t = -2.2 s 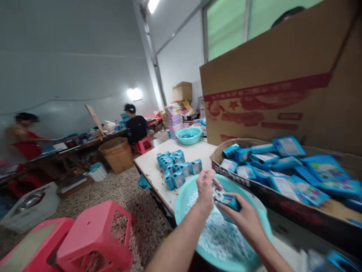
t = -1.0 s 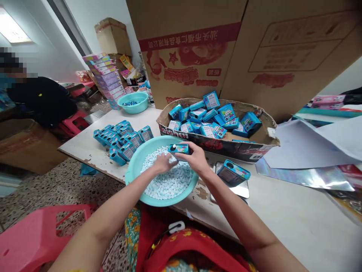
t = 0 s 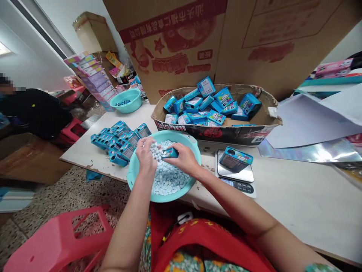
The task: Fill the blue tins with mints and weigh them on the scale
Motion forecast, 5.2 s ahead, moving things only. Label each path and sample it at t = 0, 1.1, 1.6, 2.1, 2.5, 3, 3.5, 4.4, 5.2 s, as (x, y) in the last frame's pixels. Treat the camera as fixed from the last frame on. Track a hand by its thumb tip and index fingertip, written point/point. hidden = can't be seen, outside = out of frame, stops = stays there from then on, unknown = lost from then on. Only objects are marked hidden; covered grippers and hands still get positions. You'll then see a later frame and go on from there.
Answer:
blue mint tin: (169, 153) (167, 157) (164, 156) (225, 173) (309, 190) (302, 191) stops
blue mint tin: (236, 159) (236, 159) (236, 159) (236, 159) (236, 159) (220, 159) (178, 153) (226, 156) (248, 159)
left hand: (154, 137)/(151, 140) (156, 133)/(155, 139) (169, 133)/(164, 139) (177, 156)/(173, 155) (225, 155)/(228, 142) (220, 160)/(217, 149) (158, 151)/(160, 150) (173, 156)/(172, 154) (195, 155)/(189, 152)
right hand: (164, 161)/(166, 152) (163, 162)/(164, 150) (161, 162)/(164, 151) (241, 188)/(241, 164) (313, 190)/(322, 185) (227, 167)/(227, 155) (180, 161)/(178, 152) (223, 162)/(228, 153) (337, 194)/(343, 192)

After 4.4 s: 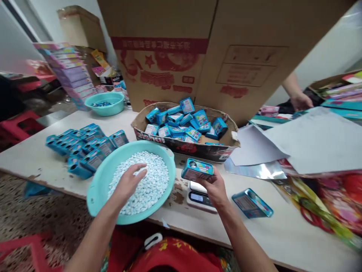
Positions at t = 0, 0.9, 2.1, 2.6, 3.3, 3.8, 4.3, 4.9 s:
blue mint tin: (252, 204) (252, 204) (252, 204) (252, 204) (252, 204) (230, 189) (213, 178) (210, 176)
blue mint tin: (198, 171) (216, 175) (211, 179) (166, 170) (176, 173) (53, 174) (60, 171) (68, 168)
left hand: (149, 169)/(148, 166) (170, 169)/(165, 165) (212, 184)/(211, 170) (143, 158)/(149, 158) (173, 182)/(173, 158) (56, 170)/(45, 170) unknown
right hand: (195, 177)/(201, 168) (273, 206)/(276, 205) (220, 193)/(226, 176) (164, 175)/(165, 164) (182, 181)/(187, 164) unknown

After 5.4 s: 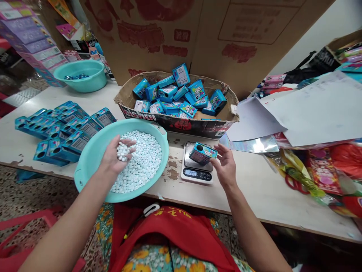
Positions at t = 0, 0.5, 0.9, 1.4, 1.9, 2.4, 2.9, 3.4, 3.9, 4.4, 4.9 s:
blue mint tin: (203, 154) (144, 144) (141, 146) (199, 152) (200, 154) stops
blue mint tin: hidden hidden hidden hidden hidden (186, 97) (128, 147) (127, 152) (130, 150) stops
left hand: (124, 138)/(129, 144) (106, 103)/(112, 122) (101, 103)/(110, 124) (138, 167)/(133, 157) (142, 170)/(144, 167) (112, 145)/(110, 146) (80, 128)/(81, 135) (102, 124)/(101, 132) (107, 122)/(108, 131) (108, 124)/(109, 130) (115, 128)/(115, 131)
right hand: (211, 156)/(215, 146) (134, 151)/(140, 138) (133, 153)/(140, 140) (201, 154)/(205, 147) (183, 114)/(180, 105) (181, 103)/(188, 79) (122, 155)/(128, 142) (120, 160)/(126, 148) (123, 158)/(130, 147) (122, 158)/(130, 148) (127, 158)/(133, 145)

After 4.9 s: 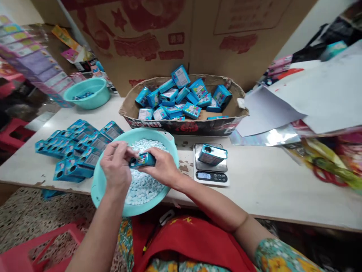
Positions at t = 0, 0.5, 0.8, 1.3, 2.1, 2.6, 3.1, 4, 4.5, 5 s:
blue mint tin: (212, 156) (212, 156) (212, 156) (212, 156) (212, 156) (212, 156) (212, 156) (212, 156) (213, 155) (163, 143)
blue mint tin: (142, 160) (153, 145) (156, 152) (143, 165) (144, 162) (144, 164) (147, 160) (271, 163) (264, 167) (264, 167)
right hand: (139, 169)/(143, 156) (151, 154)/(158, 140) (152, 159)/(157, 146) (134, 174)/(137, 162) (135, 170)/(139, 160) (136, 172)/(140, 162) (139, 171)/(141, 161) (271, 163)/(286, 159) (221, 161)/(230, 149) (158, 150)/(157, 142)

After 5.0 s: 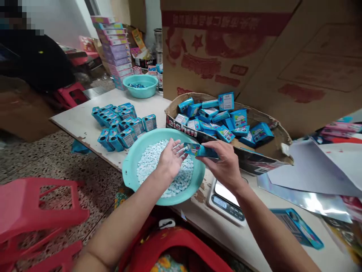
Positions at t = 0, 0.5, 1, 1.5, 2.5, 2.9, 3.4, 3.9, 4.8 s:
blue mint tin: (200, 150) (210, 155) (246, 186) (248, 185) (248, 185) (252, 179) (147, 115) (143, 125) (143, 125)
blue mint tin: (295, 227) (295, 227) (295, 227) (295, 227) (295, 227) (291, 223) (242, 180) (242, 182) (189, 160)
left hand: (171, 138)/(180, 140) (183, 148)/(183, 147) (177, 172)/(174, 165) (194, 165)/(189, 160) (250, 192)/(260, 175) (253, 181)/(253, 173) (157, 119)/(148, 114) (163, 131)/(160, 132) (170, 123)/(168, 141)
right hand: (199, 155)/(201, 147) (215, 162)/(221, 153) (254, 192)/(261, 187) (319, 238)/(330, 237) (327, 251)/(340, 252) (295, 223)/(298, 224) (253, 191)/(257, 181) (284, 208)/(283, 204) (189, 168)/(191, 160)

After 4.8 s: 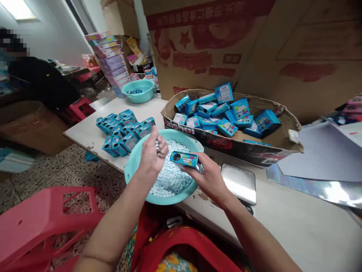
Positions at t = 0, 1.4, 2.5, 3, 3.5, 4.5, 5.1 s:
blue mint tin: (184, 160) (241, 181) stops
blue mint tin: (227, 128) (227, 128) hidden (214, 143) (172, 153) (174, 156) (173, 160)
left hand: (158, 127)/(159, 144) (176, 181)/(177, 179) (159, 149)/(157, 152) (164, 147)/(162, 150) (164, 152)/(166, 153) (161, 133)/(158, 138) (160, 134)/(158, 139)
right hand: (183, 168)/(185, 160) (222, 137)/(223, 117) unknown

